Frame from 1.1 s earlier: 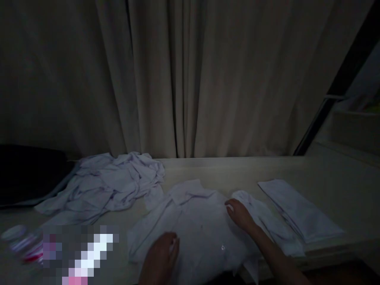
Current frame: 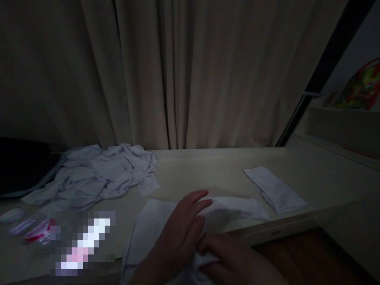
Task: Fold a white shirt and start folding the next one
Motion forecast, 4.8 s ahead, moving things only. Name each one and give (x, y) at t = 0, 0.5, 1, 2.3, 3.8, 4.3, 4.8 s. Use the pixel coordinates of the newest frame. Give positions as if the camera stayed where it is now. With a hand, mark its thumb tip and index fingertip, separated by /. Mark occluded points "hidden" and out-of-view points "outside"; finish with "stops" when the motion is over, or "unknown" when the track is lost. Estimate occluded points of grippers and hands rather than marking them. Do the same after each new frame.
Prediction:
white collared long-sleeve shirt: (178, 241) (186, 272) (194, 263) (184, 249) (205, 203) (192, 191) (183, 182)
left hand: (203, 224)/(211, 210) (188, 240)/(202, 236) (189, 232)/(194, 243) (181, 193)/(180, 200) (121, 157)/(97, 159) unknown
right hand: (209, 262)/(201, 246) (219, 266)/(213, 245) (231, 226)/(225, 228) (195, 265)/(189, 255) (272, 149)/(282, 144) unknown

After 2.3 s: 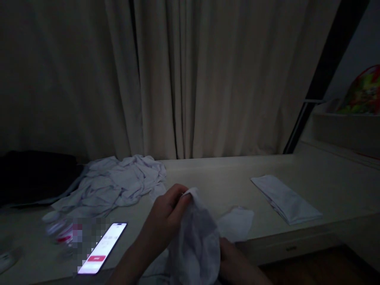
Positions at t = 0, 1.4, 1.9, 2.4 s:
white collared long-sleeve shirt: (195, 241) (211, 202) (199, 192) (191, 186)
left hand: (191, 192)/(190, 198) (144, 162)/(127, 165) unknown
right hand: (204, 259)/(198, 251) (267, 153)/(278, 149) unknown

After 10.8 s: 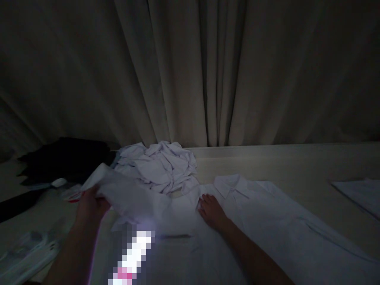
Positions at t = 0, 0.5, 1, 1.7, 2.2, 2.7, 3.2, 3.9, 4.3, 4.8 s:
white collared long-sleeve shirt: (249, 234) (244, 234) (250, 243) (262, 256) (249, 241) (256, 252) (252, 246) (241, 241) (243, 232) (240, 243)
right hand: (200, 210)/(199, 200) (192, 209)/(198, 193) (187, 223)/(188, 215) (216, 171)/(214, 166) unknown

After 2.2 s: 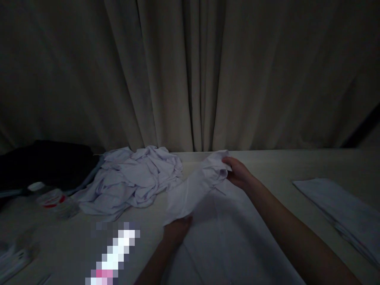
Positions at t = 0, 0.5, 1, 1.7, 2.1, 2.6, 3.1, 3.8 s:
white collared long-sleeve shirt: (223, 234) (224, 239) (223, 237) (215, 234) (218, 226) (214, 235) (222, 241) (224, 245)
left hand: (190, 216)/(185, 213) (197, 226)/(192, 223) (194, 219)/(190, 214) (174, 221)/(173, 221) (173, 228)/(173, 223) (170, 228)/(172, 226) (171, 232)/(174, 221) (170, 225)/(168, 227)

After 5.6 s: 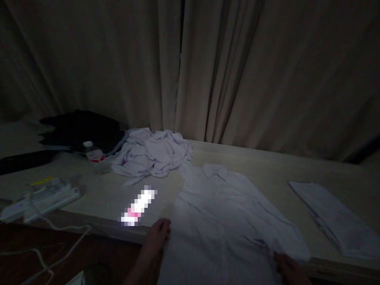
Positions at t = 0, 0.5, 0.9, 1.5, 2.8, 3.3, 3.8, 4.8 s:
white collared long-sleeve shirt: (221, 226) (221, 222) (220, 217) (221, 220) (223, 217) (225, 208) (224, 217) (221, 217)
left hand: (168, 222)/(170, 226) (181, 192)/(182, 202) (182, 192)/(184, 197) (181, 189)/(182, 199) (181, 189)/(183, 192) unknown
right hand: (277, 252)/(275, 259) (263, 211)/(264, 215) (257, 179)/(262, 168) (265, 221)/(267, 230) (248, 138)/(255, 136) (235, 127)/(237, 122) (213, 111)/(210, 105) (249, 139)/(248, 133)

